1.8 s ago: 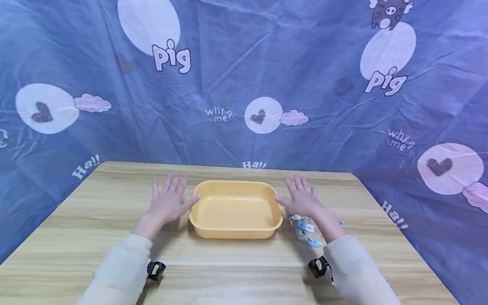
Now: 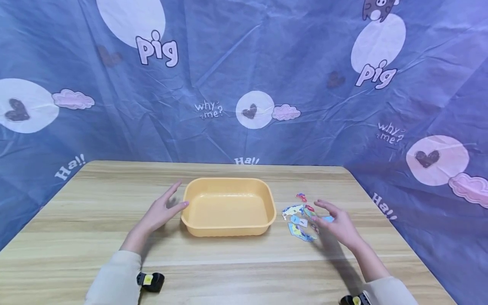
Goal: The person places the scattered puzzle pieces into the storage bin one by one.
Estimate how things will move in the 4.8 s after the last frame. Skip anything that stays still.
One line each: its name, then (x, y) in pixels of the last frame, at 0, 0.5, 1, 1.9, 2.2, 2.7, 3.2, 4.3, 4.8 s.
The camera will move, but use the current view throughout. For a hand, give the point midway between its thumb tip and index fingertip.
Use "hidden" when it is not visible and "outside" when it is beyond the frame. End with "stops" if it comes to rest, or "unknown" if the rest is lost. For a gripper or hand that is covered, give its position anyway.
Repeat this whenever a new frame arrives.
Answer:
blue and yellow puzzle piece: (300, 233) (300, 233) (300, 233) (300, 232) (299, 233) (299, 232) (300, 232) (299, 219) (296, 209)
right hand: (320, 212) (321, 224) (318, 231) (312, 239) (311, 240) (312, 240) (312, 241) (315, 229) (311, 217)

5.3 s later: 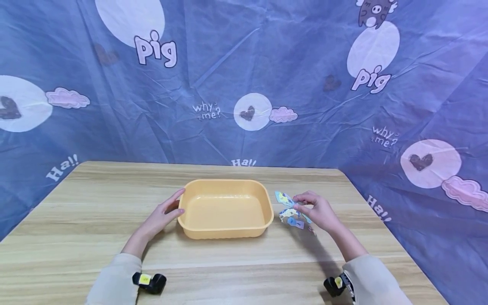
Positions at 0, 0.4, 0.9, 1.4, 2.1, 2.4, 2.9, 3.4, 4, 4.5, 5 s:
blue and yellow puzzle piece: (285, 200) (268, 191) (252, 182) (237, 178) (213, 183) (207, 188) (201, 193) (199, 196) (199, 199) stops
right hand: (299, 206) (281, 196) (264, 187) (249, 184) (224, 188) (218, 192) (212, 196) stops

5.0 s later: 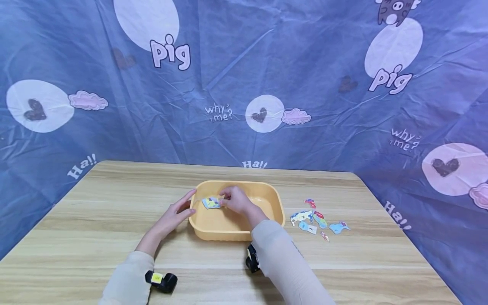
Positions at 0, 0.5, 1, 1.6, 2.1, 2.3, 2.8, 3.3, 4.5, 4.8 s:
right hand: (223, 201) (223, 199) (224, 196) (224, 189) (238, 179) (248, 176) (279, 179) (306, 190) (331, 227) (333, 232)

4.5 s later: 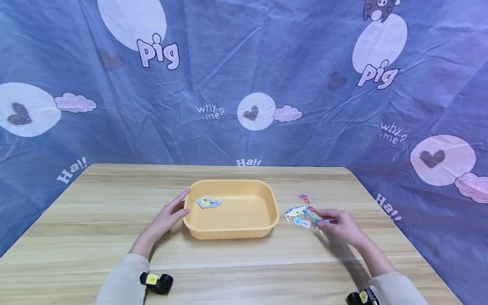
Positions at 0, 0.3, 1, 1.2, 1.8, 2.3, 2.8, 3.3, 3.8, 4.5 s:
right hand: (324, 221) (326, 227) (325, 232) stops

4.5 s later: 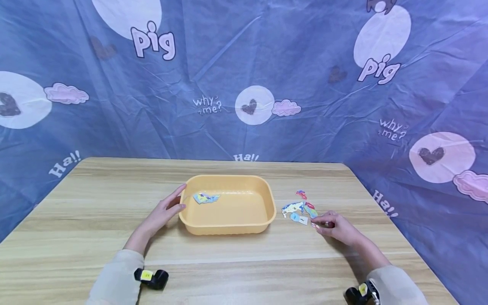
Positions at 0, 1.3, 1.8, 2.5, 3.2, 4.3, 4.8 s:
tiny pink puzzle piece: (316, 226) (314, 224) (314, 224) (315, 217) (308, 202) (276, 186) (261, 184)
right hand: (321, 228) (322, 227) (321, 227) (323, 220) (317, 204) (281, 188) (265, 185)

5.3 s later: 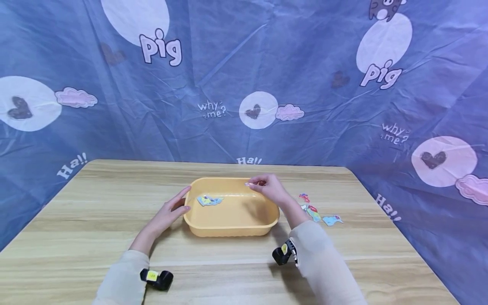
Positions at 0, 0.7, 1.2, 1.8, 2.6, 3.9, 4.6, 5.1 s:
tiny pink puzzle piece: (249, 185) (237, 184) (231, 188) (229, 193) (229, 198) stops
right hand: (253, 186) (241, 185) (235, 189) (232, 194) (234, 199) (234, 202) (237, 192) (246, 185)

